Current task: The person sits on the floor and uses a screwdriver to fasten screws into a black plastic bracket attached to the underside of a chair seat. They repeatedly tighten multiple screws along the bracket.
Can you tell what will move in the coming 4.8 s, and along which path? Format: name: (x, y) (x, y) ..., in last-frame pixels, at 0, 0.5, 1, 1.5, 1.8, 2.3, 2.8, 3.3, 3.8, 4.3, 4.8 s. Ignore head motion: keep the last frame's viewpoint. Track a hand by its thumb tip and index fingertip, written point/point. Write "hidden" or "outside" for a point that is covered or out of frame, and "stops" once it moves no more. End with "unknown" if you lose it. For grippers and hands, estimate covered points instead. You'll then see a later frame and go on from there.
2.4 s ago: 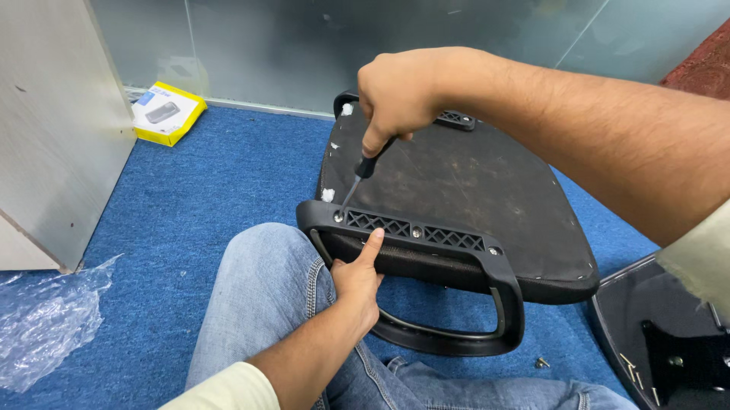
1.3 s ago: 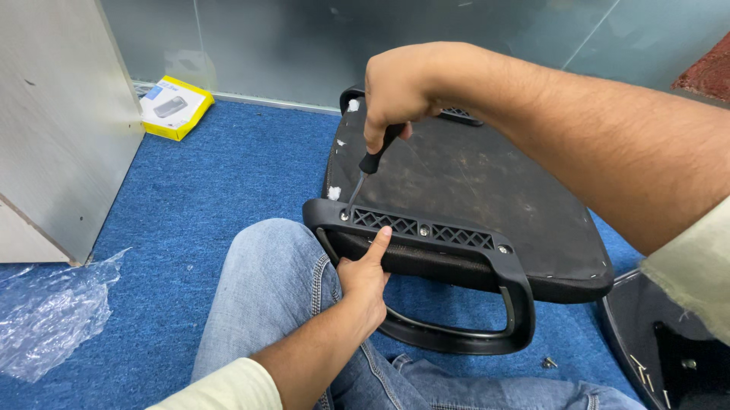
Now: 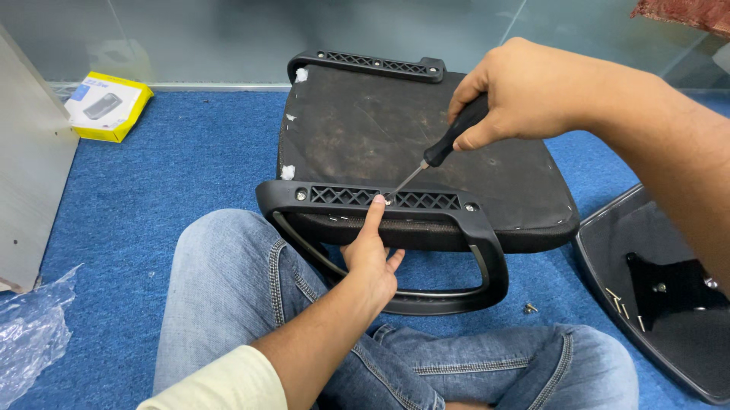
black-handled screwdriver: (437, 154) (408, 142) (419, 145) (415, 145) (421, 148) (417, 145) (417, 146) (422, 147) (425, 152) (423, 151) (454, 165)
left hand: (381, 201)/(365, 216) (377, 201)/(358, 220) (379, 202)/(366, 210) (377, 200)/(367, 215) (378, 202)/(367, 216) (375, 200)/(366, 216) (376, 201)/(368, 215) (376, 201)/(367, 213) (376, 201)/(366, 216) (376, 200)/(368, 218) (384, 208)/(360, 234)
right hand: (461, 150)/(459, 119) (428, 133)/(422, 110) (428, 140)/(446, 122) (436, 137)/(427, 113) (428, 129)/(451, 121) (450, 141)/(429, 116) (432, 139)/(448, 119) (451, 143)/(425, 122) (449, 154)/(443, 127) (449, 148)/(437, 121) (468, 156)/(485, 156)

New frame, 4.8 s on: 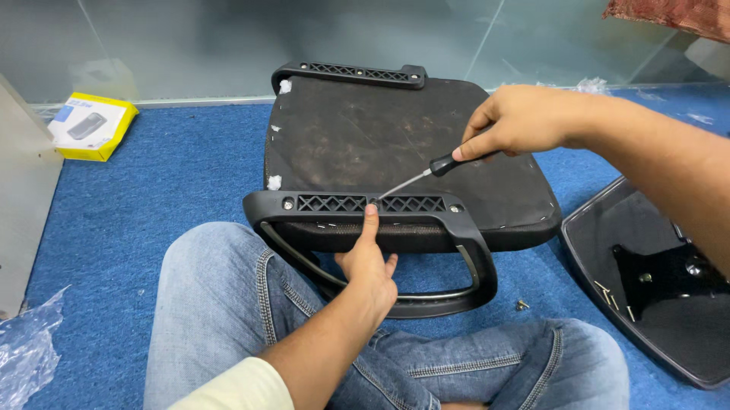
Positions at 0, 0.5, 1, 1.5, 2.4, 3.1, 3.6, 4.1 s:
black-handled screwdriver: (441, 165) (527, 157) (525, 160) (529, 158) (521, 155) (522, 157) (523, 160) (533, 166)
left hand: (374, 210)/(353, 237) (445, 208)/(419, 238) (449, 209)/(425, 219) (449, 207)/(423, 219) (450, 206)/(422, 225) (447, 205)/(421, 228) (450, 204)/(422, 234) (448, 204)/(417, 234)
right hand: (454, 156)/(472, 156) (570, 148)/(573, 116) (560, 148)/(568, 120) (560, 138)/(575, 119) (542, 131)/(567, 114) (554, 130)/(560, 104) (551, 143)/(561, 118) (558, 143)/(590, 148)

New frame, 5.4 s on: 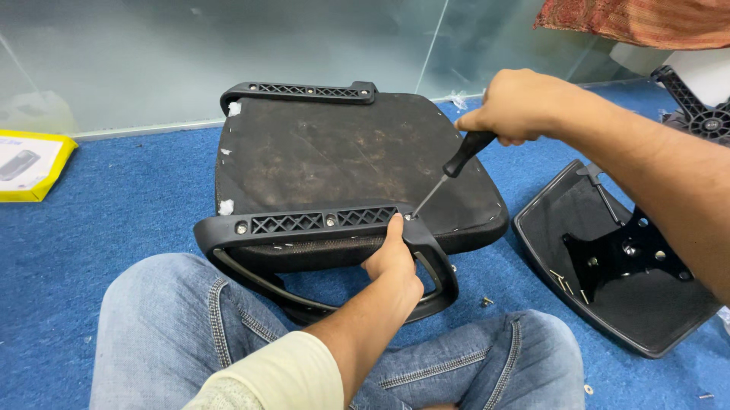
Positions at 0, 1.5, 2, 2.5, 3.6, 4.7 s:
black-handled screwdriver: (454, 166) (451, 163) (459, 164) (468, 175) (454, 168) (455, 167)
right hand: (458, 132)/(500, 138) (471, 140)/(476, 128) (474, 144)/(498, 127) (479, 145)/(520, 147) (467, 137)/(490, 136) (488, 157)/(485, 131)

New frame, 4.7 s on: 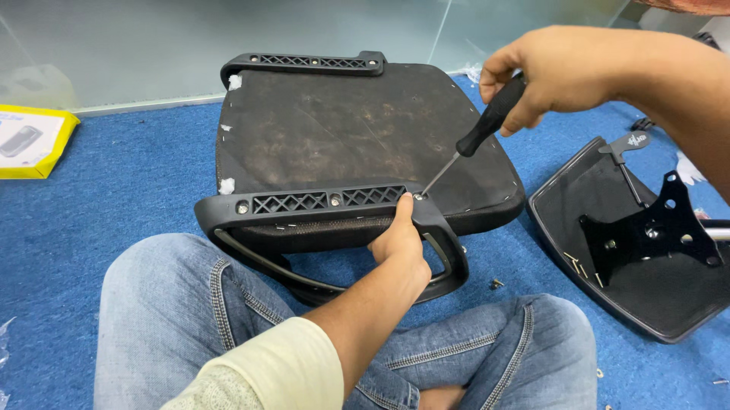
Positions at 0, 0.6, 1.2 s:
right hand: (506, 133)/(503, 105) (493, 114)/(532, 118) (477, 103)/(523, 119)

